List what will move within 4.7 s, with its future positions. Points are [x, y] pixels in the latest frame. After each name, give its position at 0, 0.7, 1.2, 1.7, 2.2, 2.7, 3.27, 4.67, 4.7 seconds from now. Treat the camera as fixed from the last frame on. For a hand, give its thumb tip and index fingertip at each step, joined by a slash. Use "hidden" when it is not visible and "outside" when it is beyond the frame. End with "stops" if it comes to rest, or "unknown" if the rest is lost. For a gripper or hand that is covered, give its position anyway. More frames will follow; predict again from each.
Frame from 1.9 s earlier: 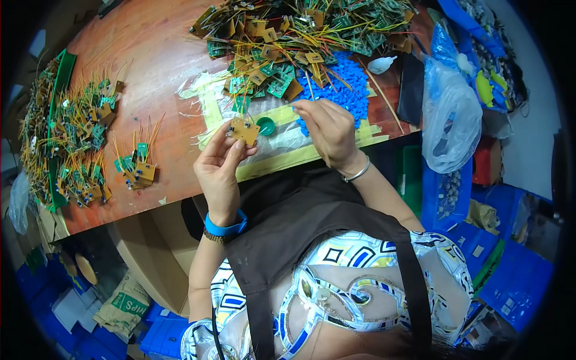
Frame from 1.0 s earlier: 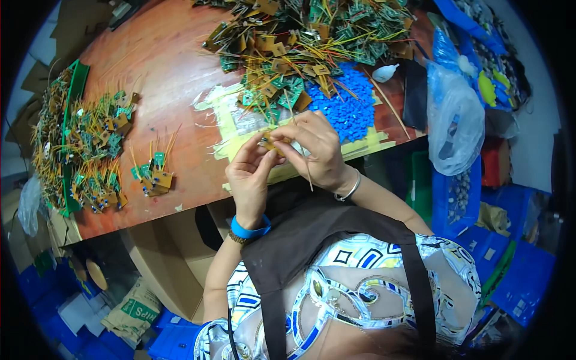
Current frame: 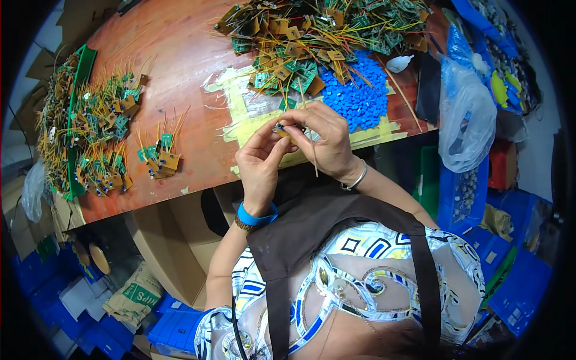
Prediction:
thin wooden stick: [311, 135] [316, 137] [326, 128] [330, 129] [328, 136] [325, 137] [310, 138] [320, 129] [318, 137]
brown wired circuit board: [286, 134] [199, 145] [180, 156] [164, 166] stops
brown wired circuit board: hidden hidden hidden hidden [223, 123] [254, 125] [276, 124] stops
left hand: [288, 138]/[280, 117] [194, 145]/[194, 134] [167, 150]/[159, 143] [247, 95]/[250, 82] [219, 121]/[213, 107] [249, 127]/[243, 109] [276, 135]/[266, 112] stops
right hand: [291, 128]/[288, 115] [294, 126]/[287, 116] [306, 121]/[302, 113] [312, 122]/[310, 116] [318, 128]/[297, 118] [318, 127]/[303, 130] [306, 131]/[291, 134] [305, 117]/[306, 109] [299, 124]/[300, 115]

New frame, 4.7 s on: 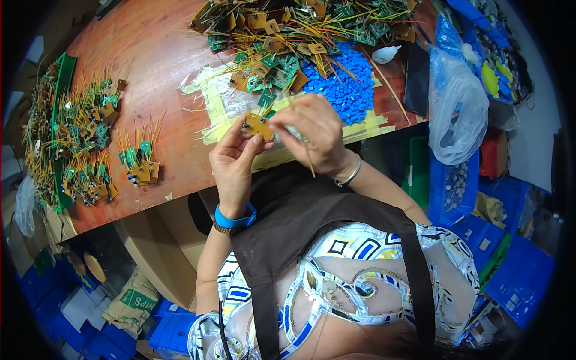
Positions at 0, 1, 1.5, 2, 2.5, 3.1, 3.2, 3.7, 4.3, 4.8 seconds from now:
thin wooden stick: [302, 135] [289, 143] [296, 139] [307, 130] [309, 143] [306, 134] [304, 131] [303, 139] [298, 143] [316, 115]
brown wired circuit board: [258, 127] [264, 133] [178, 146] [142, 171] stops
brown wired circuit board: hidden hidden hidden hidden [230, 86] [178, 127] [195, 128] [258, 122] [261, 123] [255, 122]
left hand: [258, 136]/[247, 110] [268, 140]/[263, 115] [171, 149]/[168, 135] [186, 140]/[181, 125] [239, 83]/[230, 75] [175, 128]/[167, 117] [188, 129]/[179, 116] [255, 133]/[246, 109] [259, 134]/[251, 110] [254, 133]/[245, 110]
right hand: [282, 121]/[283, 113] [271, 133]/[269, 123] [274, 130]/[266, 124] [287, 126]/[281, 119] [289, 128]/[287, 120] [293, 122]/[285, 124] [291, 122]/[286, 124] [301, 131]/[279, 135] [281, 142]/[274, 136] [303, 110]/[301, 100]

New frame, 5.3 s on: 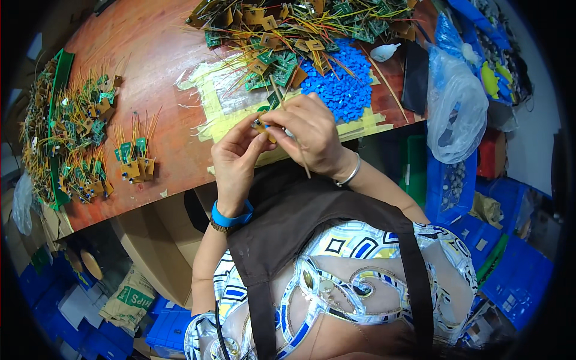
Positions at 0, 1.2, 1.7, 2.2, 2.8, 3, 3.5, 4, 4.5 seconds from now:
thin wooden stick: [292, 130] [294, 141] [301, 132] [304, 123] [321, 110] [321, 106] [319, 95] [317, 85] [324, 134]
brown wired circuit board: [265, 130] [263, 134] [139, 172] hidden hidden hidden hidden hidden hidden
bunch of wired circuit boards: [135, 161] [135, 161] [132, 160] [104, 173] [91, 182] [97, 183] stops
brown circuit board with yellow wires: [297, 77] [297, 77] hidden hidden hidden hidden [273, 91] stops
left hand: [265, 135]/[261, 112] [251, 129]/[257, 117] [145, 163]/[129, 156] [125, 168]/[114, 160] [111, 166]/[88, 159] [183, 126]/[170, 106] [245, 85]/[250, 67] [253, 84]/[257, 60] [202, 86]/[201, 74]
right hand: [276, 128]/[271, 117] [269, 128]/[262, 116] [280, 125]/[274, 115] [284, 121]/[277, 111] [301, 103]/[299, 93] [303, 90]/[303, 72] [280, 87]/[275, 60] [301, 89]/[301, 68] [306, 121]/[288, 106]

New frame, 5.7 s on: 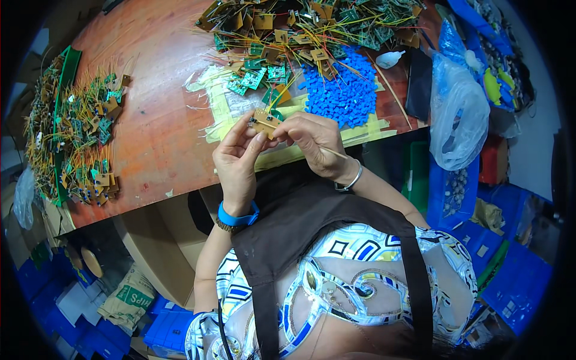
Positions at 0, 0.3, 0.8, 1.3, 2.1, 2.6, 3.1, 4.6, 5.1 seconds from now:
thin wooden stick: [301, 139] [328, 142] [320, 79] [301, 130] [300, 133] [300, 132] [321, 114] [308, 136] [302, 141]
brown wired circuit board: [265, 123] [253, 122] [256, 122] [275, 128] [275, 131] [275, 135] [141, 170] stops
left hand: [264, 134]/[254, 110] [252, 131]/[241, 109] [256, 132]/[245, 110] [279, 135]/[270, 111] [280, 137]/[273, 113] [277, 139]/[271, 113] [143, 172]/[132, 165] [255, 127]/[249, 109] [260, 130]/[251, 110]
right hand: [294, 134]/[280, 134] [296, 120]/[290, 112] [303, 104]/[297, 96] [283, 121]/[281, 111] [282, 125]/[279, 113] [278, 125]/[276, 116] [302, 107]/[299, 97] [304, 126]/[281, 130] [287, 139]/[279, 134]

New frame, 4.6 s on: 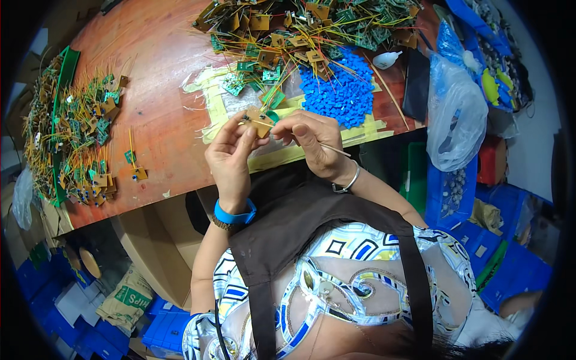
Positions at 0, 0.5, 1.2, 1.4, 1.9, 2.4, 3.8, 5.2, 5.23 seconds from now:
thin wooden stick: [304, 138] [299, 142] [315, 102] [317, 114] [298, 130] [299, 129] [308, 125] [251, 146] [247, 148]
brown wired circuit board: [257, 122] [261, 123] [255, 121] [258, 122] [274, 127] [274, 129] [135, 168] [138, 172] [138, 172]
left hand: [251, 128]/[245, 110] [257, 131]/[248, 111] [253, 129]/[244, 111] [255, 129]/[246, 111] [273, 133]/[267, 113] [274, 134]/[270, 114] [130, 169]/[129, 166] [228, 233]/[227, 234] [234, 233]/[229, 234]
right hand: [300, 127]/[278, 131] [283, 140]/[275, 135] [307, 112]/[302, 103] [303, 111]/[300, 103] [281, 122]/[280, 113] [283, 124]/[281, 114] [289, 122]/[283, 111] [251, 154]/[233, 152] [250, 154]/[232, 152]

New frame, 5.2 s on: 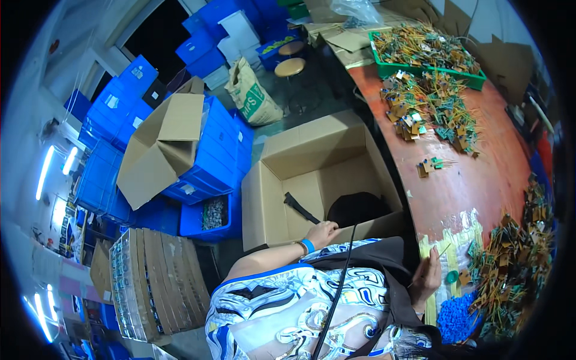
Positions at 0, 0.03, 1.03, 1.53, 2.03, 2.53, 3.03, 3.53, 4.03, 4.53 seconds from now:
thin wooden stick: [436, 260] [435, 257] [439, 258] [435, 259] [423, 260] [444, 293] [460, 287] [477, 281] [444, 295] [455, 290]
brown wired circuit board: hidden hidden hidden hidden hidden hidden [470, 214] [466, 208] [460, 249] [454, 263]
brown circuit board with yellow wires: [465, 277] [465, 277] [465, 277] [465, 277] [465, 277] [465, 277] [469, 272] [472, 267] stops
left hand: [339, 228]/[335, 226] [339, 233]/[336, 228] [338, 238]/[336, 234] [337, 239]/[337, 230] [387, 200]/[392, 195] [466, 244]/[476, 242] [475, 214]/[477, 213] [470, 202]/[473, 198] [457, 252]/[468, 240] [450, 266]/[460, 256]
right hand: [428, 260]/[434, 247] [428, 259]/[434, 246] [430, 258]/[437, 247] [431, 257]/[438, 246] [420, 258]/[428, 251] [449, 286]/[461, 280] [468, 267]/[479, 256] [469, 277]/[478, 268] [452, 286]/[445, 284] [465, 288]/[453, 276]

